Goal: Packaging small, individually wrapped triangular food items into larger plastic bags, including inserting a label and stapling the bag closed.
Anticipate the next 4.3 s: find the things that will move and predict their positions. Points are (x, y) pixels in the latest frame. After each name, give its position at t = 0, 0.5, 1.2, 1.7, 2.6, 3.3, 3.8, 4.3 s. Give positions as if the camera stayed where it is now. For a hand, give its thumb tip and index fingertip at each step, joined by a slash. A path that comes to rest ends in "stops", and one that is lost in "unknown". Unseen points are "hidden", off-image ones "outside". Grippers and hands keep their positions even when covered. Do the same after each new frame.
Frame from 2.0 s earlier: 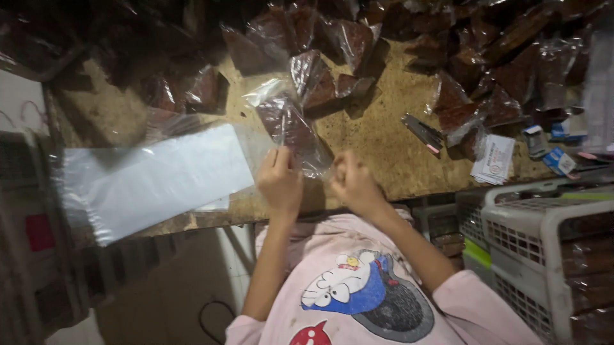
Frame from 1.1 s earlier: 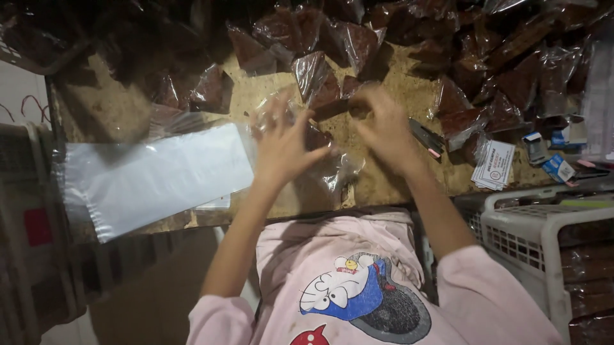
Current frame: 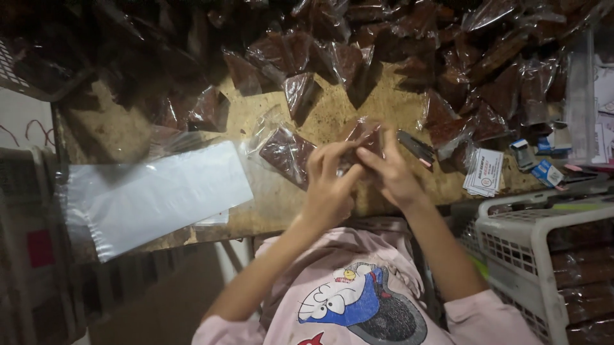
clear plastic bag of brown triangles: (290, 156) (293, 155) (292, 157) (277, 161) (272, 161) (281, 161) (268, 138) (288, 140)
wrapped brown triangle: (367, 139) (371, 167) (331, 180) hidden hidden hidden hidden hidden
wrapped brown triangle: (353, 151) (369, 171) hidden hidden hidden hidden hidden hidden
wrapped brown triangle: (300, 94) (300, 94) (300, 94) (300, 94) (336, 132) (331, 184) hidden hidden
wrapped brown triangle: (347, 65) (347, 65) (347, 65) (347, 65) (337, 123) (340, 186) hidden hidden
left hand: (353, 172)/(364, 167) (320, 198)/(319, 187) (337, 198)/(341, 196) (306, 176)/(297, 150) (346, 168)/(337, 167) (347, 209)/(335, 175) (297, 186)/(293, 168) (338, 173)/(317, 158)
right hand: (363, 149)/(377, 115) (364, 190)/(377, 149) (335, 185)/(334, 171) (321, 204)/(308, 193) (318, 138)/(340, 104) (343, 192)/(342, 176) (334, 187)/(326, 181) (370, 152)/(373, 153)

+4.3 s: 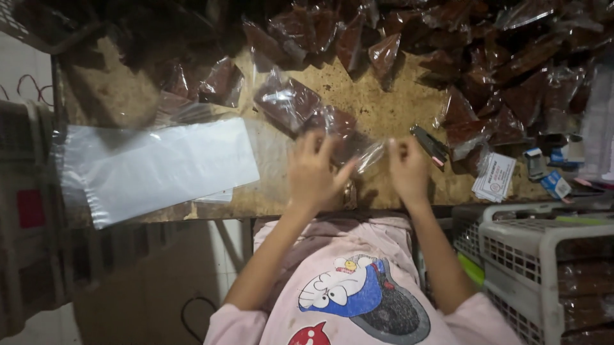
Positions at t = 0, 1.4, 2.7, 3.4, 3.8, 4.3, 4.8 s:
clear plastic bag of brown triangles: (312, 120) (314, 130) (308, 134) (297, 134) (293, 126) stops
white printed paper label: (496, 175) (531, 161) (380, 173) (327, 148) (310, 137) stops
wrapped brown triangle: (385, 57) (385, 57) (385, 57) (385, 57) (370, 48) (374, 57) (380, 164)
wrapped brown triangle: (349, 44) (349, 44) (349, 44) (349, 44) (341, 54) (331, 66) (311, 79)
left hand: (358, 160)/(338, 142) (359, 154)/(347, 121) (365, 187)/(372, 166) (331, 148)/(328, 128) (329, 110)/(318, 85) (297, 115)/(287, 104) (332, 196)/(322, 179)
right hand: (391, 143)/(393, 144) (537, 176)/(542, 179) (391, 182)/(396, 174) (334, 175)/(332, 178) (349, 42)/(378, 21) (366, 68)/(383, 42) (371, 178)/(395, 143)

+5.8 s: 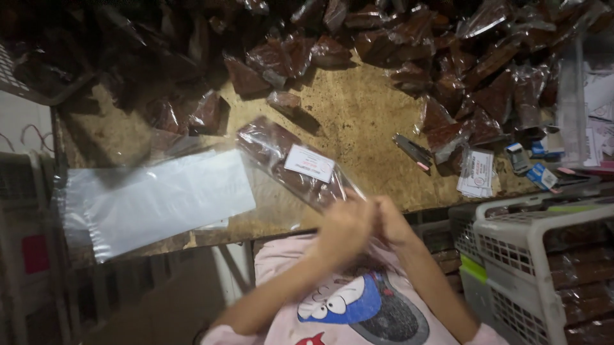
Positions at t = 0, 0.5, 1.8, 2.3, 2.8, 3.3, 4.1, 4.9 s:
clear plastic bag of brown triangles: (296, 168) (281, 170) (323, 196) (377, 202) (381, 218) (387, 216) (374, 204) (402, 193)
small stapler with pink tips: (413, 151) (413, 151) (413, 151) (413, 151) (413, 151) (409, 144) (448, 199) (467, 203)
white printed paper label: (310, 164) (277, 170) hidden hidden hidden hidden hidden hidden
left hand: (369, 210)/(361, 199) (324, 180)/(315, 162) (358, 204)/(351, 196) (388, 215)/(379, 206) (394, 221)/(390, 212) (405, 238)/(397, 208) (392, 205)/(388, 190) (418, 224)/(425, 211)
right hand: (354, 198)/(350, 186) (338, 197)/(333, 184) (404, 172)/(399, 184) (379, 206)/(409, 201) (395, 226)/(404, 193) (411, 150)/(399, 165) (511, 214)/(441, 188) (445, 166)/(445, 200)

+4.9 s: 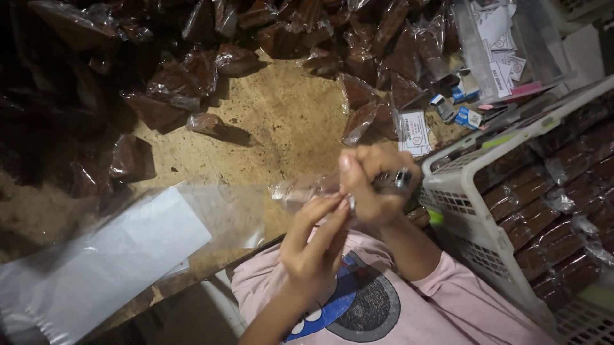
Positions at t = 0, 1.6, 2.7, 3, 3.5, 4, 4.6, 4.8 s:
clear plastic bag of brown triangles: (321, 195) (574, 186) hidden hidden hidden hidden hidden hidden
small stapler with pink tips: (386, 182) (287, 159) (289, 152) (320, 153) stops
clear plastic bag: (206, 222) (206, 222) (209, 210) (206, 198) (215, 194) (207, 207) stops
wrapped brown triangle: hidden hidden hidden hidden hidden hidden (247, 119) (259, 124)
left hand: (347, 219)/(347, 206) (257, 221)/(251, 188) (251, 212)/(234, 207) (231, 210)/(233, 214) (251, 201)/(238, 216) (256, 200)/(245, 195) (192, 149)/(176, 133) (210, 164)/(193, 152)
right hand: (348, 158)/(359, 190) outside (289, 171)/(287, 146) (365, 43)/(372, 43) (337, 6)/outside (249, 72)/(242, 49) (238, 122)/(232, 82) (243, 121)/(255, 92)

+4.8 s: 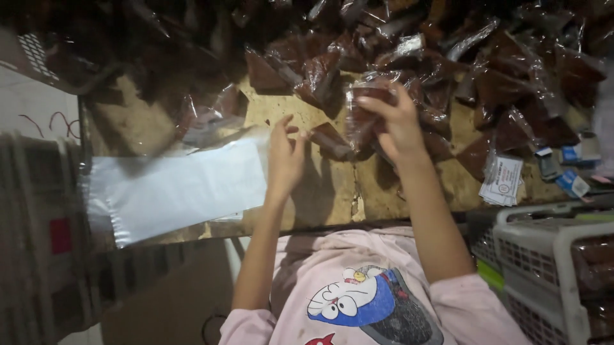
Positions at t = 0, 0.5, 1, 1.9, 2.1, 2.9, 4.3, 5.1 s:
clear plastic bag: (275, 171) (275, 171) (275, 171) (293, 172) (289, 172) (279, 176) (325, 185) (309, 169)
wrapped brown triangle: (366, 110) (411, 137) (417, 148) (359, 188) (358, 186) (368, 181) (345, 201) (334, 180)
left hand: (304, 132)/(291, 117) (335, 103)/(327, 82) (318, 94)/(316, 80) (329, 205)/(316, 196) (326, 201)/(316, 193) (319, 178)/(302, 197) (328, 203)/(325, 200) (361, 180)/(351, 173)
right hand: (355, 102)/(374, 80) (415, 128)/(404, 119) (415, 147)/(412, 124) (350, 194)/(363, 163) (349, 193)/(364, 163) (355, 184)/(374, 158) (352, 211)/(346, 199) (412, 170)/(447, 147)

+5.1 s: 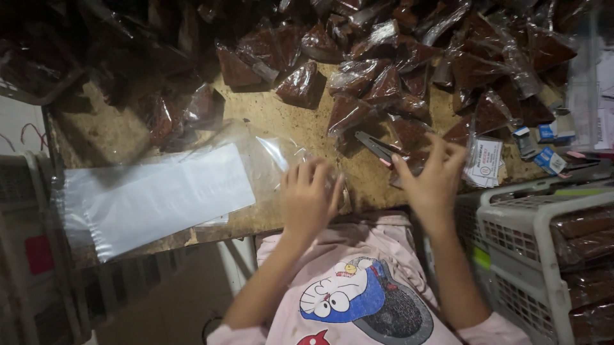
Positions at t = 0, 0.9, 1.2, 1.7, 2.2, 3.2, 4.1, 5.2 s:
small stapler with pink tips: (380, 149) (380, 149) (380, 149) (380, 149) (380, 149) (380, 149) (413, 173) (438, 173)
clear plastic bag: (293, 168) (297, 167) (289, 166) (290, 167) (282, 157) (285, 150) (286, 158) (286, 158)
wrapped brown triangle: (317, 177) (318, 177) (303, 166) (309, 172) (305, 173) (278, 146) (276, 154) (276, 154)
wrapped brown triangle: (411, 169) (373, 180) (376, 187) (340, 189) (330, 191) (302, 165) hidden (300, 166)
wrapped brown triangle: (410, 132) (410, 132) (410, 132) (410, 132) (410, 132) (410, 132) (410, 132) (362, 174)
wrapped brown triangle: (346, 114) (346, 114) (346, 114) (346, 114) (346, 114) (346, 114) (346, 124) (350, 169)
left hand: (343, 176)/(333, 169) (354, 199)/(320, 153) (326, 187)/(314, 151) (355, 224)/(333, 169) (328, 214)/(319, 164) (300, 180)/(301, 173) (335, 154)/(342, 136) (348, 197)/(360, 185)
right hand: (394, 161)/(426, 136) (375, 202)/(380, 163) (378, 206)/(380, 171) (335, 202)/(346, 174) (343, 200)/(327, 178) (331, 193)/(331, 177) (422, 184)/(423, 169) (356, 179)/(357, 150)

